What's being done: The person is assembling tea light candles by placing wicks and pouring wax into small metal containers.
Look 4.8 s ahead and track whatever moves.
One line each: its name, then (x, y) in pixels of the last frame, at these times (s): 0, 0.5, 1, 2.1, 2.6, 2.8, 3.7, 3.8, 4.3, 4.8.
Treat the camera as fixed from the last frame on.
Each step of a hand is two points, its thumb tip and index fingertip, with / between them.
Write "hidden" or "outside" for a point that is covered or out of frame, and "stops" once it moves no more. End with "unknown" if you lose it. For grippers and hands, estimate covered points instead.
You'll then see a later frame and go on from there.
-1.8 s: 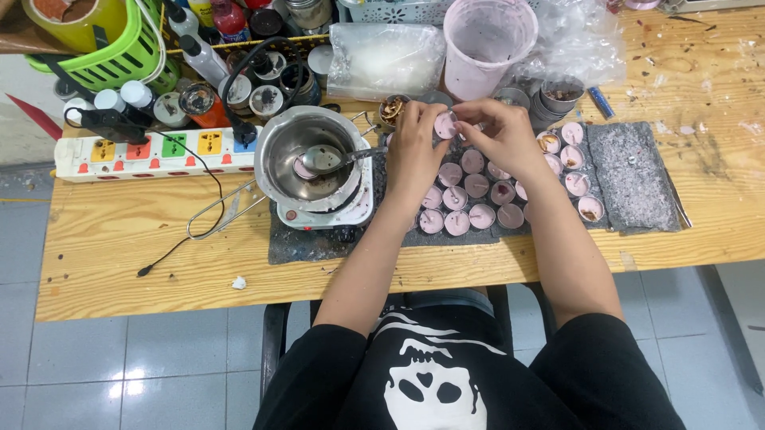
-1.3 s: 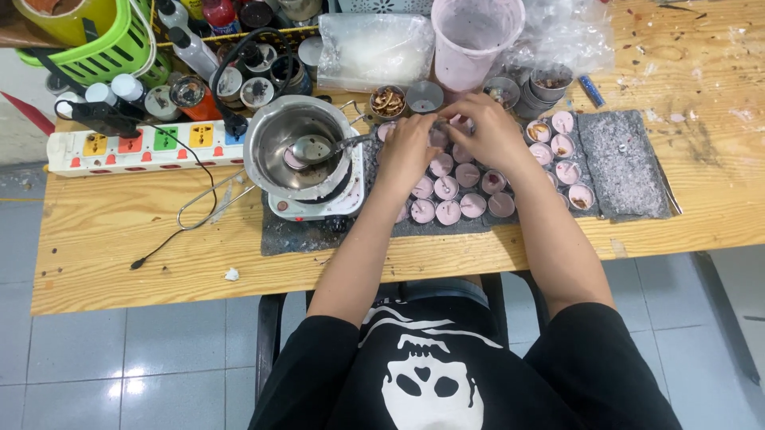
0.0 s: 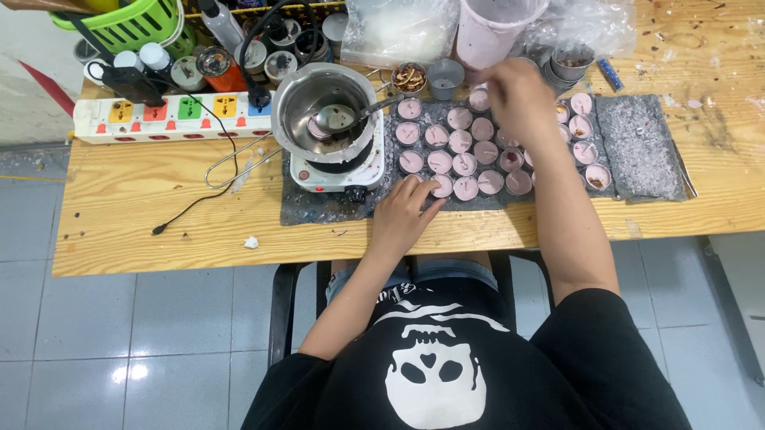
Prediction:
left hand: (440, 203)/(434, 186) (443, 201)/(436, 188) (475, 205)/(474, 168) (479, 180)/(472, 135) (500, 162)/(498, 155) stops
right hand: (483, 89)/(481, 82) (492, 84)/(495, 80) (485, 106)/(483, 102) (507, 140)/(509, 130) (510, 163)/(511, 150) (509, 162)/(511, 150) (516, 160)/(512, 149) (516, 159)/(512, 150) (518, 161)/(514, 151) (521, 165)/(518, 156)

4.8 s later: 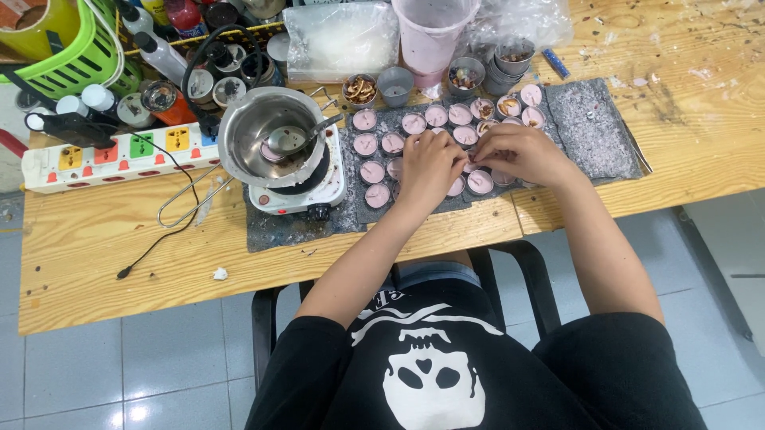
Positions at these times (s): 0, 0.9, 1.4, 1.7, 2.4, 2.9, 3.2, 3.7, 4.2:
left hand: (465, 162)/(460, 159) (461, 165)/(459, 160) (458, 165)/(458, 152) (461, 163)/(462, 154) (453, 149)/(450, 134) (481, 134)/(477, 111) (467, 131)/(457, 105) (449, 130)/(430, 101) (439, 121)/(436, 102)
right hand: (482, 167)/(478, 159) (434, 113)/(435, 103) (357, 84)/(357, 82) (367, 83)/(366, 77) (492, 117)/(499, 107) (496, 99)/(502, 97) (480, 91)/(479, 85) (365, 79)/(363, 73) (428, 80)/(429, 69)

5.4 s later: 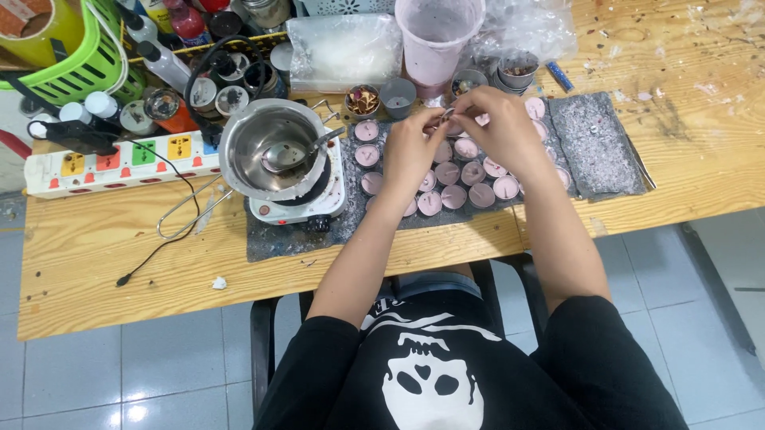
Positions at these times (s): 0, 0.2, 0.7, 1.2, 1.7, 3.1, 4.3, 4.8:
left hand: (449, 124)/(446, 111) (437, 120)/(436, 110) (441, 116)/(441, 106) (434, 122)/(428, 114) (437, 124)/(431, 116) (434, 125)/(429, 122) (454, 146)/(449, 142) (452, 139)/(447, 119)
right hand: (455, 118)/(459, 111) (446, 118)/(448, 112) (452, 107)/(454, 104) (444, 112)/(445, 110) (448, 108)/(452, 106) (493, 130)/(496, 123) (506, 126)/(520, 111) (491, 117)/(510, 101)

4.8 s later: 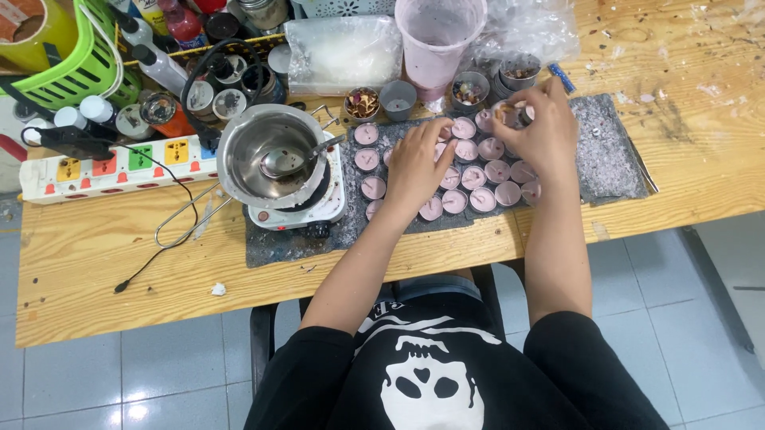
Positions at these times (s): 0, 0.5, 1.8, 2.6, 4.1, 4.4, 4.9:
pink tea light candle with dried petals: (512, 116) (462, 118) (455, 125) (462, 122) (452, 129) stops
left hand: (454, 146)/(449, 126) (447, 136)/(447, 120) (445, 136)/(436, 125) (395, 113)/(396, 106) (443, 135)/(446, 122) stops
right hand: (494, 123)/(513, 107) (451, 131)/(466, 101) (443, 136)/(454, 109) (450, 134)/(462, 108) (443, 143)/(456, 113) stops

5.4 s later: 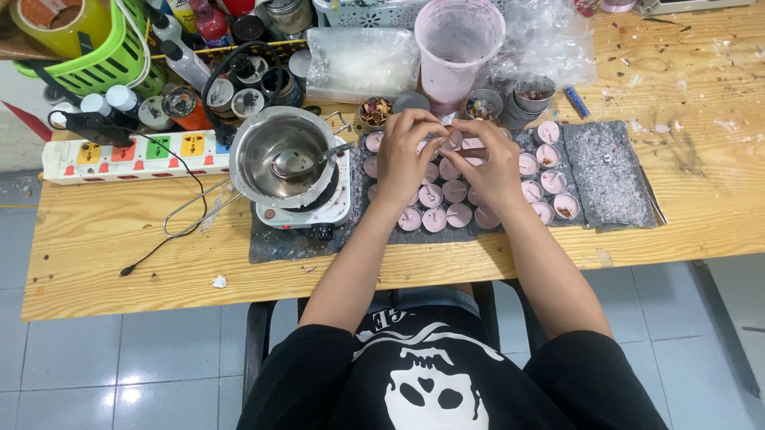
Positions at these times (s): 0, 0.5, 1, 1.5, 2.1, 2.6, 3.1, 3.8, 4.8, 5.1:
pink tea light candle with dried petals: (452, 139) (453, 138) (451, 138) (449, 140) (451, 136) (450, 138) (451, 136) (450, 132) (487, 119) (518, 120)
left hand: (441, 142)/(442, 133) (445, 140)/(446, 126) (444, 140)/(443, 126) (440, 142)/(441, 130) (443, 141)/(442, 129) (445, 141)/(440, 131) (445, 139)/(443, 126) (436, 131)/(431, 122) (424, 119)/(418, 119) (427, 128)/(422, 127)
right hand: (444, 150)/(455, 123) (446, 148)/(456, 120) (445, 150)/(455, 123) (444, 152)/(450, 126) (446, 152)/(452, 121) (445, 151)/(448, 122) (448, 150)/(451, 120) (449, 148)/(453, 118) (486, 132)/(495, 104) (517, 133)/(523, 109)

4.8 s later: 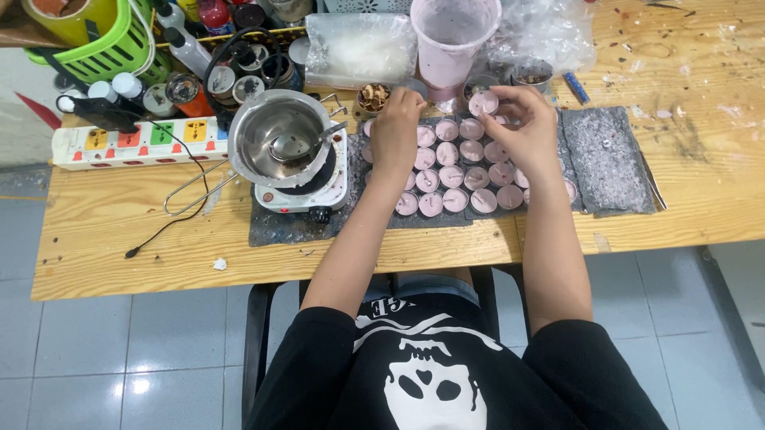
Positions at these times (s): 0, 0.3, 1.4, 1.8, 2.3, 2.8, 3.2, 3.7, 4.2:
pink tea light candle with dried petals: (483, 104) (514, 105) (514, 125) stops
pink tea light candle with dried petals: hidden hidden (545, 140) (547, 121) (423, 121) (418, 126) (421, 130) (428, 132) (421, 127)
left hand: (421, 106)/(416, 106) (424, 115)/(420, 114) (463, 210)/(468, 164) (453, 150)/(455, 132) (410, 120)/(440, 121) (410, 123)/(436, 123) (407, 127)/(438, 128) (416, 128)/(442, 130) (408, 126)/(433, 128)
right hand: (483, 118)/(492, 90) (515, 120)/(521, 96) (533, 147)/(555, 138) (536, 121)/(555, 116) (425, 140)/(433, 113) (430, 135)/(430, 128) (436, 127)/(437, 120) (412, 81)/(411, 75) (388, 95)/(386, 88)

